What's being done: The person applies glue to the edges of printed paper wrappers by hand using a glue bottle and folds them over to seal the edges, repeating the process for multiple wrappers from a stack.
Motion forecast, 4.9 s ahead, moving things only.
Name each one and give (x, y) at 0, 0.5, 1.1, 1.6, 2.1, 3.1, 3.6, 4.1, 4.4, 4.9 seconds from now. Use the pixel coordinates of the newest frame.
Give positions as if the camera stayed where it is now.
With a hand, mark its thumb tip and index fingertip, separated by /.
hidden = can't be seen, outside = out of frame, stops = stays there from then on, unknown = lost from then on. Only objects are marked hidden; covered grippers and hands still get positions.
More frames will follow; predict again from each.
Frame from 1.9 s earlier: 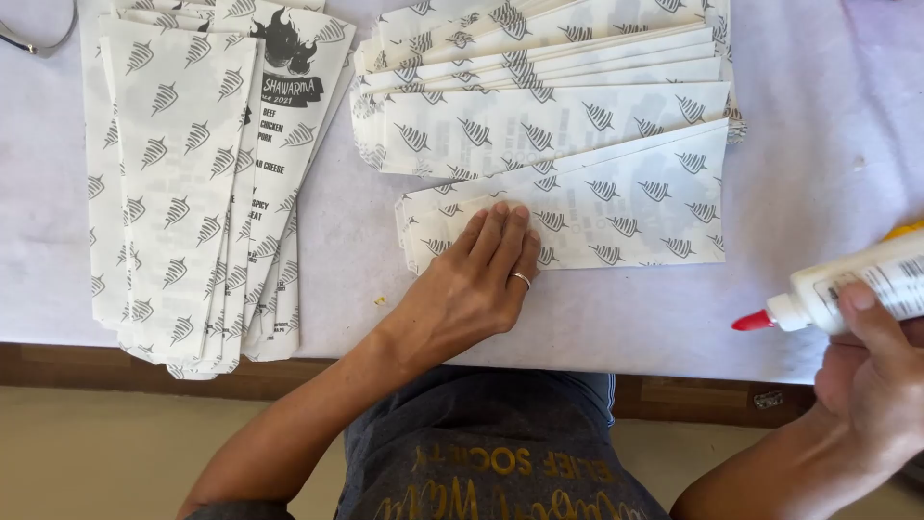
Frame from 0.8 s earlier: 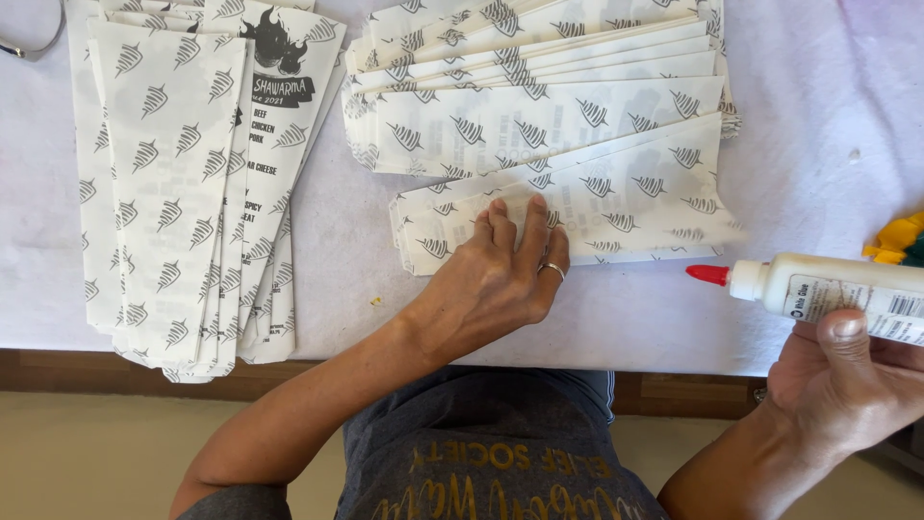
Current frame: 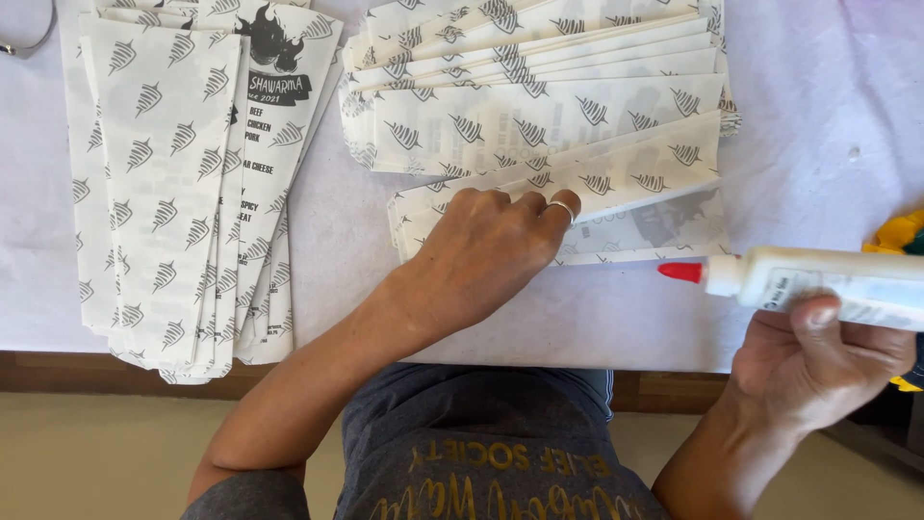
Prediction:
white glue bottle with red tip: (816, 285) (743, 272) (845, 275) (612, 264) (649, 247) (827, 256) (827, 256) (827, 256) (828, 257) (871, 292)
printed paper shawarma wrapper: (585, 202) (588, 200) (586, 199) (584, 198) (568, 201) (578, 211) (578, 243) (5, 160) (136, 206) (138, 200)
left hand: (504, 211)/(544, 212) (508, 207)/(541, 210) (533, 196)/(553, 193) (565, 176)/(539, 182) (544, 202)/(521, 202) (522, 240)/(497, 183) (511, 247)/(506, 226) (7, 240)/(18, 222) (240, 221)/(250, 221) (514, 247)/(511, 203)
right hand: (811, 295)/(887, 246) (717, 275)/(762, 269) (838, 276)/(909, 257) (596, 277)/(635, 246) (654, 252)/(676, 234) (653, 294)/(728, 236) (671, 290)/(738, 232) (847, 271)/(863, 261) (792, 264)/(859, 239) (903, 292)/(909, 256)

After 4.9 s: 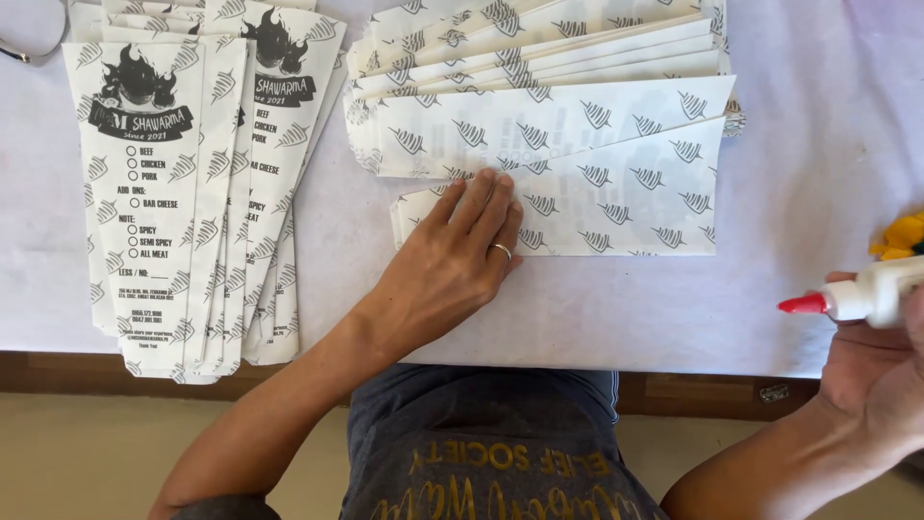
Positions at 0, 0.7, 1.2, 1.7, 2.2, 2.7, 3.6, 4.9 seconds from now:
white glue bottle with red tip: (878, 293) (710, 282) (823, 281) (825, 277) (563, 249) (666, 253) (822, 254) (822, 254)
printed paper shawarma wrapper: (575, 205) (572, 194) (563, 199) (558, 198) (549, 193) (546, 198) (577, 207) (215, 190)
printed paper shawarma wrapper: (546, 123) (546, 123) (546, 123) (546, 123) (546, 123) (546, 123) (546, 123) (546, 166)
left hand: (517, 247)/(515, 204) (484, 213)/(508, 217) (492, 196)/(501, 206) (490, 190)/(496, 204) (512, 170)/(494, 182) (501, 218)/(503, 217) (529, 233)/(504, 179) (413, 223)/(393, 197)
right hand: (911, 293)/(918, 256) (669, 294)/(720, 270) (791, 288)/(902, 248) (812, 280)/(906, 247) (543, 270)/(589, 237) (660, 262)/(676, 243) (650, 311)/(708, 247) (659, 214)/(634, 209)

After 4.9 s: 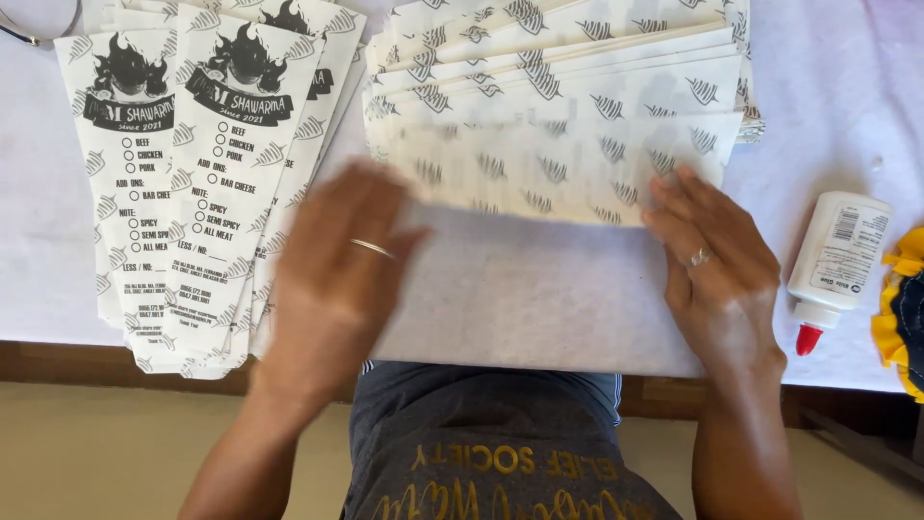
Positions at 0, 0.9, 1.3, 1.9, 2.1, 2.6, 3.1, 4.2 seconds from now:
white glue bottle with red tip: (836, 261) (844, 253) (854, 261) (838, 298) (840, 302) (767, 302) (835, 299) (569, 293)
printed paper shawarma wrapper: (563, 166) (585, 236) (586, 231) (583, 222) (585, 223) (587, 224) stops
left hand: (427, 221)/(408, 194) (554, 280)/(550, 256) (532, 250)/(535, 268) (538, 256)/(541, 250) (542, 264)/(533, 263) (550, 249)/(537, 248) (549, 230)/(526, 235) (549, 205)/(542, 213)
right hand: (674, 218)/(648, 213) (808, 255)/(837, 240) (834, 260)/(890, 273) (887, 321)/outside (888, 334)/outside (743, 313)/(803, 300) (804, 298)/(887, 276) (551, 308)/(596, 271)

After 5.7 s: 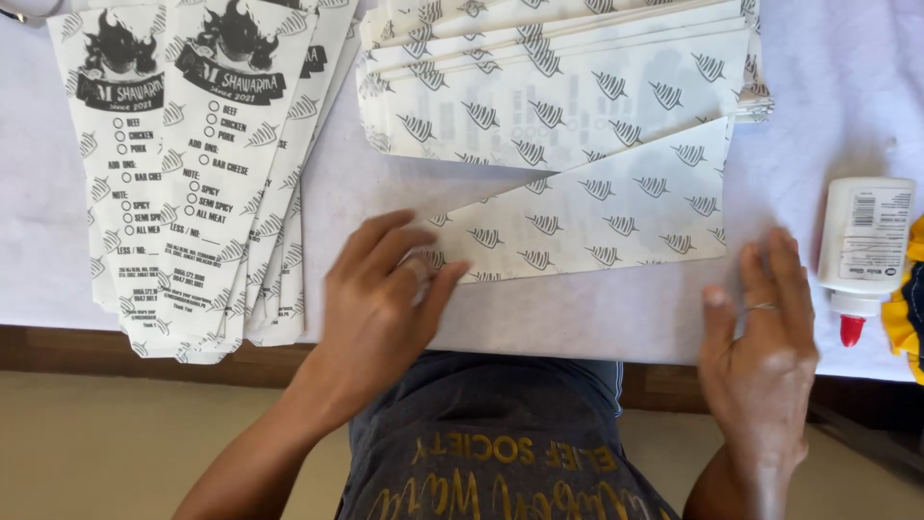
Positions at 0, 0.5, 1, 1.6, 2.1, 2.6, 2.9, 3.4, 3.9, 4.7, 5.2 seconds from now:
white glue bottle with red tip: (862, 248) (862, 248) (862, 248) (862, 248) (883, 275) (714, 270) (843, 267) (854, 264) (608, 262) (869, 244) (880, 261)
printed paper shawarma wrapper: (580, 220) (551, 188) (164, 133) (180, 146) stops
printed paper shawarma wrapper: (563, 108) (563, 108) (556, 120) (587, 207) (590, 208) (590, 198) (588, 200) (587, 201) (586, 194) (586, 207) (590, 209)
left hand: (469, 265)/(441, 269) (399, 245)/(404, 263) (236, 173)/(191, 177) (545, 259)/(541, 240) (538, 266)/(540, 240) (530, 219)/(522, 222) (529, 216)/(524, 218) (528, 214)/(523, 214) (528, 193)/(524, 207) (527, 312)/(553, 256) (538, 244)/(506, 216)
right hand: (716, 288)/(751, 246) (693, 181)/(718, 147) (646, 173)/(624, 152) (800, 231)/(774, 231) (883, 265)/outside (683, 285)/(742, 257) (830, 263)/outside (870, 268)/outside (602, 281)/(640, 248) (893, 246)/(907, 245) (630, 306)/(704, 242)

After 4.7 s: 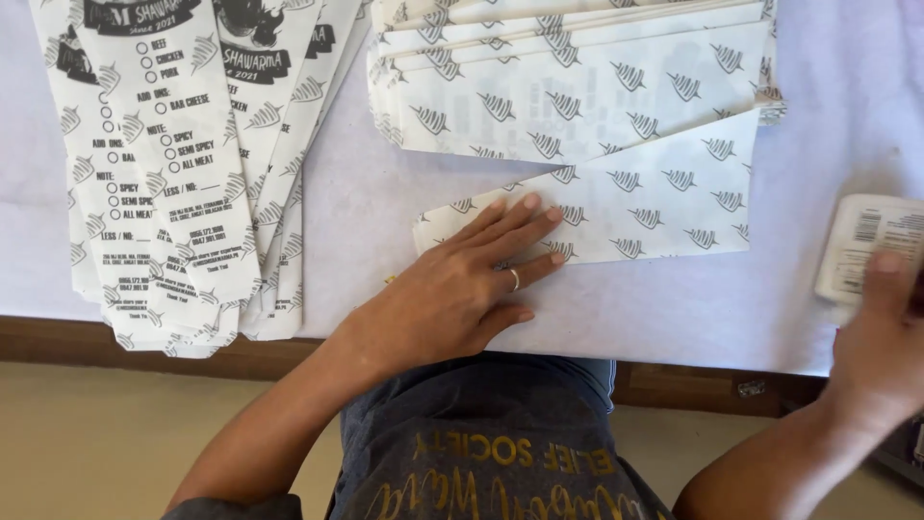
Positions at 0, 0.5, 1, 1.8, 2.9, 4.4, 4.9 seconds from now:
white glue bottle with red tip: (871, 253) (889, 271) (889, 271) (889, 271) (841, 295) (619, 272) (733, 253)
printed paper shawarma wrapper: (599, 207) (604, 209) (561, 166) (189, 136) stops
printed paper shawarma wrapper: (577, 94) (577, 94) (577, 94) (591, 211) (596, 209) (600, 199) (607, 204)
left hand: (536, 312)/(564, 256) (549, 243)/(518, 214) (394, 211)/(399, 183) (560, 285)/(554, 245) (547, 233)/(552, 242) (552, 190)/(542, 209) (545, 236)/(550, 234)
right hand: (891, 255)/(904, 255) (638, 308)/(716, 246) (757, 179)/(785, 149) (695, 242)/(677, 223) (831, 309)/outside (607, 294)/(652, 254) (743, 250)/(759, 250)

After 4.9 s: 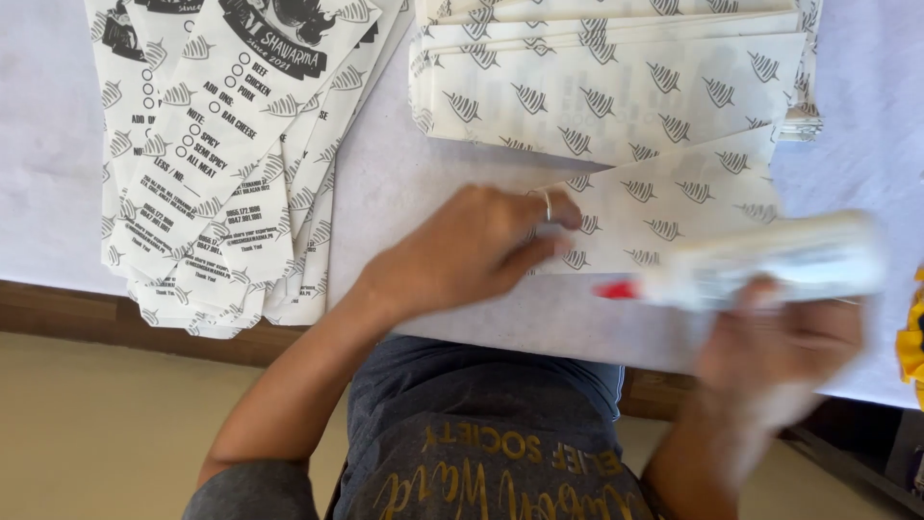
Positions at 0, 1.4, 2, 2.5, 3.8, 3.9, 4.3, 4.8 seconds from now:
white glue bottle with red tip: (758, 266) outside outside outside outside outside outside (920, 303)
printed paper shawarma wrapper: (635, 209) (486, 105) (193, 138) stops
printed paper shawarma wrapper: (606, 98) (606, 98) (623, 120) (621, 141) (624, 126) (623, 126) (619, 190) (613, 205)
left hand: (571, 238)/(575, 236) (313, 187)/(358, 151) (360, 148)/(331, 114) (591, 178)/(594, 143) (602, 181)/(603, 137) (598, 181)/(599, 140) (590, 233)/(597, 235) (579, 258)/(589, 232)
right hand: (766, 263)/(781, 264) (687, 208)/(795, 137) (746, 213)/(716, 188) (867, 253)/outside outside outside outside outside

